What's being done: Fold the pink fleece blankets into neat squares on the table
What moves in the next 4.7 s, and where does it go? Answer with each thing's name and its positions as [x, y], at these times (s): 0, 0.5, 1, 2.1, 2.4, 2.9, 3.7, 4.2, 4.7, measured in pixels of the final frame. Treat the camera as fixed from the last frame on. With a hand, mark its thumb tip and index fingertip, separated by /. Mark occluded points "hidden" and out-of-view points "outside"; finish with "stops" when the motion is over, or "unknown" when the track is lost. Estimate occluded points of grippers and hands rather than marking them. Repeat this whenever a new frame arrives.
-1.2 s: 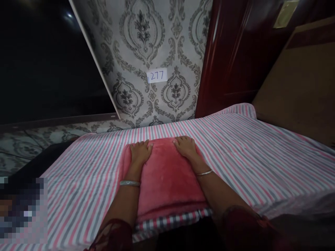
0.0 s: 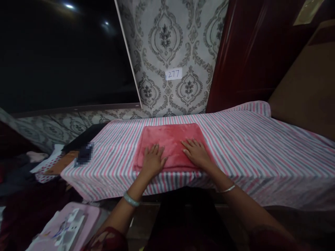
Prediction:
left hand: [165, 158]/[163, 148] [143, 165]/[140, 152] [136, 162]/[139, 153] [148, 163]/[156, 154] [168, 146]/[165, 134] unknown
right hand: [184, 150]/[182, 143] [200, 167]/[198, 152] [204, 161]/[199, 151] [197, 164]/[191, 155] [176, 143]/[176, 133] [174, 147]/[174, 138] [172, 159]/[170, 149] [158, 131]/[158, 124] [158, 134]/[160, 128]

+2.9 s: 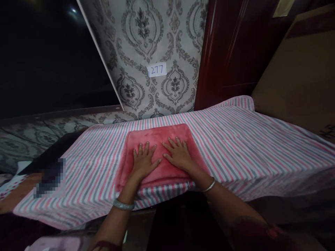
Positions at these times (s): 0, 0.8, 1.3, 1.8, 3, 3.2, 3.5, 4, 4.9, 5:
right hand: [164, 154]/[163, 143] [162, 170]/[160, 158] [145, 138]/[144, 129] [146, 140]/[147, 133] [169, 130]/[170, 131] [169, 130]/[170, 131] [168, 129]/[169, 129] [172, 160]/[171, 149] stops

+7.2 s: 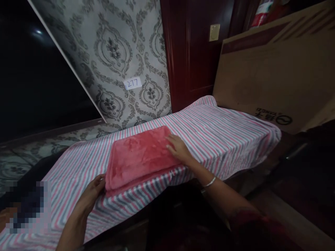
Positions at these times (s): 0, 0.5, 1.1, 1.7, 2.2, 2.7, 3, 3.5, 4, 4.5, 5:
right hand: [167, 146]/[165, 139] [183, 153]/[182, 153] [180, 157]/[184, 157] [178, 161]/[186, 161] [179, 155]/[183, 156] [179, 155]/[180, 152] [181, 153]/[185, 155] [180, 154]/[187, 159] [171, 142]/[171, 144] [166, 133]/[167, 128] [155, 136]/[157, 131]

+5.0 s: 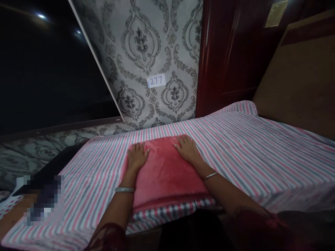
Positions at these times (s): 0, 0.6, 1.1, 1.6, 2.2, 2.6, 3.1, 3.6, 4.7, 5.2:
folded pink fleece blanket: [164, 169] [164, 169] [164, 169] [164, 169] [164, 169] [164, 169] [162, 164] [166, 167] [160, 176] [162, 176]
left hand: [147, 150]/[143, 144] [147, 148]/[143, 143] [164, 179]/[162, 164] [152, 201]/[151, 180] [120, 203]/[132, 184] [122, 205]/[131, 184] [116, 195]/[120, 180] [97, 138]/[97, 136] [124, 161]/[124, 166] [141, 153]/[139, 156]
right hand: [175, 144]/[178, 138] [176, 143]/[178, 137] [178, 172]/[176, 159] [202, 195]/[194, 174] [216, 183]/[199, 172] [215, 186]/[201, 170] [214, 172]/[205, 163] [210, 103]/[211, 105] [207, 150]/[207, 145] [193, 178]/[191, 176]

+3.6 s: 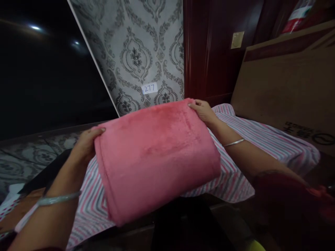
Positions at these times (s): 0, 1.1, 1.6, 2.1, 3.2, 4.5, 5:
folded pink fleece blanket: [157, 153] [154, 165] [155, 166] [151, 152] [151, 168] [147, 180] [147, 177]
left hand: [106, 131]/[105, 131] [124, 155]/[123, 160] [138, 148]/[136, 151] unknown
right hand: [188, 105]/[189, 106] [191, 142]/[191, 138] [179, 163]/[178, 163] [175, 137]/[175, 133] [178, 138]/[178, 142] unknown

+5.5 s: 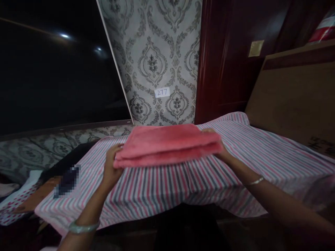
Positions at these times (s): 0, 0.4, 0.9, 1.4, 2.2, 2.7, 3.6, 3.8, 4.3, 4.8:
folded pink fleece blanket: [167, 142] [173, 162] stops
left hand: [128, 162]/[122, 151] [126, 181]/[128, 178] [139, 188]/[136, 180] [138, 188]/[138, 185] [134, 181]/[133, 180] [135, 179]/[132, 181] [134, 179]/[132, 177] [134, 177]/[133, 174] [139, 172]/[137, 175] [138, 169]/[136, 168]
right hand: [201, 144]/[201, 146] [212, 166]/[208, 165] [193, 186]/[188, 173] [177, 187]/[168, 177] [215, 177]/[212, 169] [218, 176]/[221, 184] [212, 181]/[215, 182] [208, 175]/[209, 174] [202, 163]/[201, 166] [201, 163]/[198, 165]

